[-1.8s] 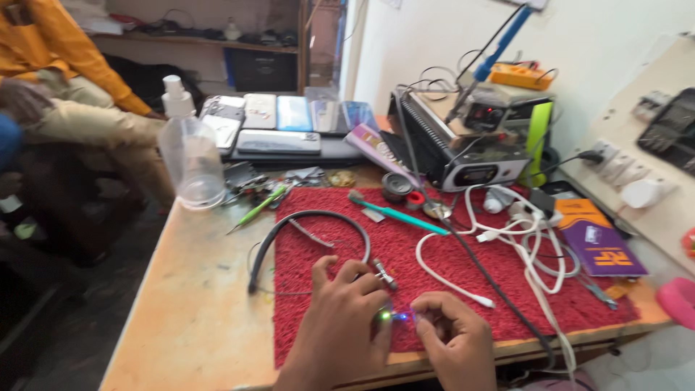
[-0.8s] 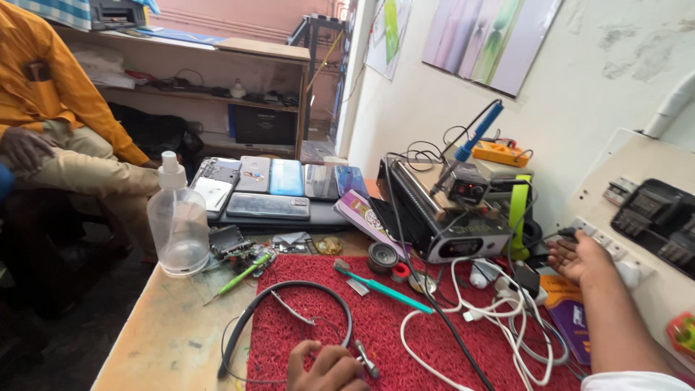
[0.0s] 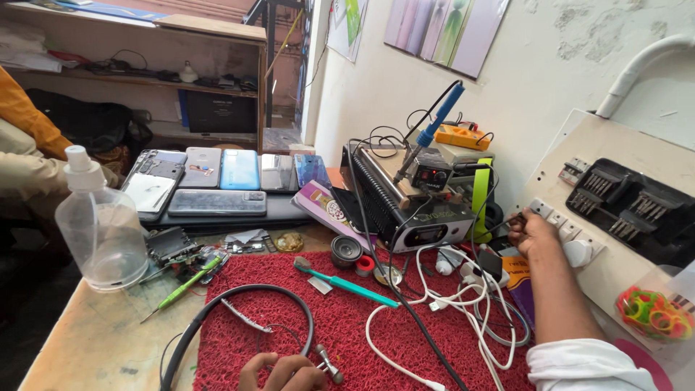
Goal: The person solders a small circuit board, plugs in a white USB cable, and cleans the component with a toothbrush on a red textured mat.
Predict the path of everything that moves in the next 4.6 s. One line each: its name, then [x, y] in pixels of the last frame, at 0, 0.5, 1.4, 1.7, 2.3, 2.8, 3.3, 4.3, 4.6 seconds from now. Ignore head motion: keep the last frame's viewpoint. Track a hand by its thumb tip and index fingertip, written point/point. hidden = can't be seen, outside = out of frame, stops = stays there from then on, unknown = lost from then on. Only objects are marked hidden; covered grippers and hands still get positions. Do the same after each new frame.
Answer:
black USB charger adapter: [490, 264] [490, 264] [490, 264] [498, 256] [514, 242] [525, 231] stops
black power plug with cord: [518, 220] [518, 221] [480, 219] [488, 261] hidden hidden hidden hidden hidden
left hand: [326, 378]/[317, 384] outside outside outside outside outside outside outside outside
right hand: [524, 204]/[519, 211] [526, 205]/[522, 211] [485, 214]/[485, 232] [487, 252]/[498, 271] [476, 262]/[490, 272] [522, 217]/[521, 220] [519, 215]/[520, 221] [548, 251]/[554, 252] [421, 390]/[421, 369]

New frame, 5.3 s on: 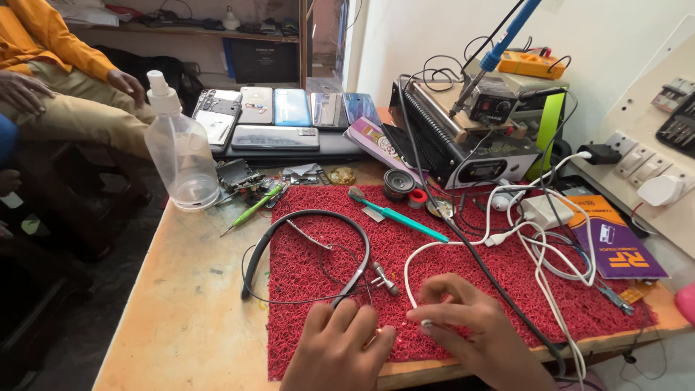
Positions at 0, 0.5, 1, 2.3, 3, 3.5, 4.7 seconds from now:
small blue circuit board with LEDs: [377, 331] [368, 340] [354, 330] [357, 327] [360, 323] stops
white USB cable: [418, 250] [416, 259] [427, 259] [423, 257] [426, 260] stops
left hand: [383, 351]/[380, 332] [356, 331]/[356, 318] [350, 329]/[349, 313] [361, 329]/[354, 315] [364, 330]/[345, 329] stops
right hand: [422, 333]/[410, 314] [384, 345]/[383, 331] [374, 332]/[368, 325] [376, 331]/[366, 320] [378, 340]/[366, 326] [379, 341]/[368, 327] [387, 337]/[378, 320]

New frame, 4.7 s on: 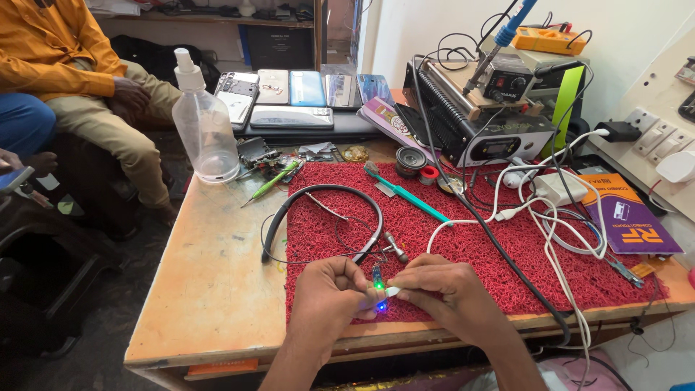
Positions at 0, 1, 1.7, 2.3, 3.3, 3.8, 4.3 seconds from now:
left hand: [379, 293]/[363, 290] [382, 281]/[377, 275] [381, 277]/[377, 270] [380, 278]/[376, 270] [378, 273]/[378, 269] [380, 274]/[378, 268] [382, 280]/[378, 270]
right hand: [400, 298]/[392, 282] [401, 290]/[391, 273] [398, 288]/[393, 271] [411, 278]/[404, 260] [401, 291]/[396, 273] stops

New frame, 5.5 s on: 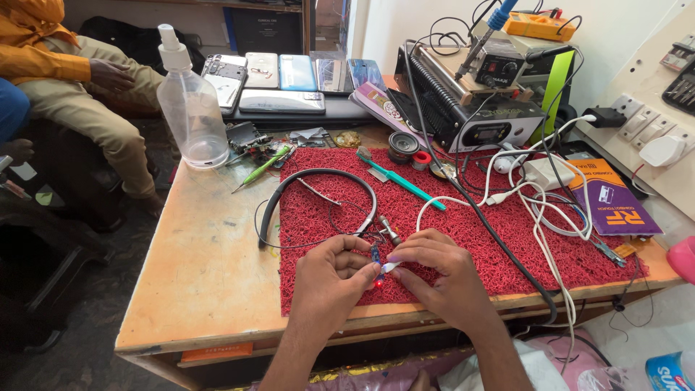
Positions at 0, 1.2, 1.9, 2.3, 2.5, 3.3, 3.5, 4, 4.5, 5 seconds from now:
left hand: [377, 268]/[369, 252] [316, 257]/[312, 247] [370, 271]/[366, 265] [382, 259]/[380, 256] [383, 258]/[385, 257] [384, 257]/[386, 261] [389, 262]/[386, 260] [388, 261]/[385, 259] [390, 262]/[386, 268] [385, 262]/[383, 267]

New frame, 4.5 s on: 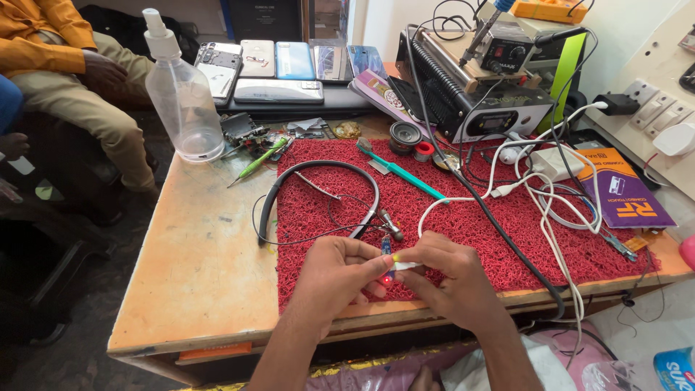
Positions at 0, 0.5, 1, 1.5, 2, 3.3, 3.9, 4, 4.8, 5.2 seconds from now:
white USB cable: [437, 203] [441, 205] [452, 209] [455, 205] [454, 206] [452, 209] stops
left hand: [390, 259]/[386, 264] [386, 259]/[383, 264] [383, 258]/[383, 263] [382, 256]/[382, 261] [378, 258]/[383, 258] [378, 267]/[374, 267] [378, 269]/[373, 268] [377, 269]/[373, 267] [371, 258]/[381, 260] [372, 266]/[378, 260]
right hand: [396, 278]/[397, 259] [396, 280]/[391, 260] [394, 280]/[392, 259] [392, 293]/[394, 244] [405, 271]/[403, 257] [395, 280]/[392, 267] stops

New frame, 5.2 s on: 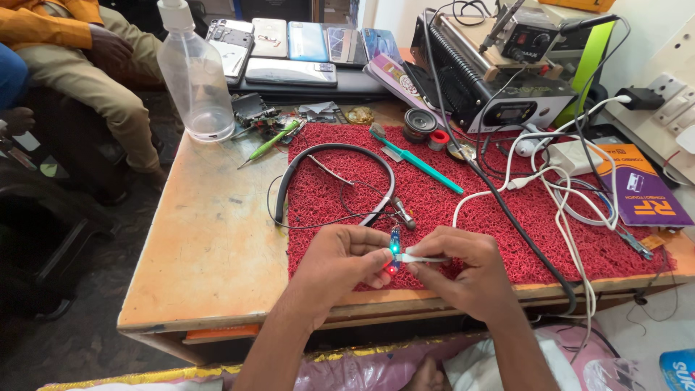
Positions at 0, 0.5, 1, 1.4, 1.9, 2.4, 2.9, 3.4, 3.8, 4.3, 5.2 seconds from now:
white USB cable: [469, 198] [462, 189] [445, 183] [440, 181] stops
left hand: [388, 254]/[394, 248] [387, 258]/[394, 245] [385, 252]/[391, 238] [385, 258]/[390, 233] [385, 260]/[390, 236] [381, 256]/[391, 234] [384, 253]/[383, 216] [387, 254]/[385, 216] [384, 256]/[388, 217] [386, 256]/[391, 222] [385, 255]/[390, 222]
right hand: [412, 268]/[412, 255] [410, 266]/[411, 253] [403, 258]/[406, 243] [402, 257]/[406, 242] [400, 254]/[403, 235] [404, 257]/[406, 235] [405, 251]/[407, 230] [402, 249]/[407, 229] [403, 253]/[407, 231] [408, 261]/[408, 236] [407, 260]/[408, 235]

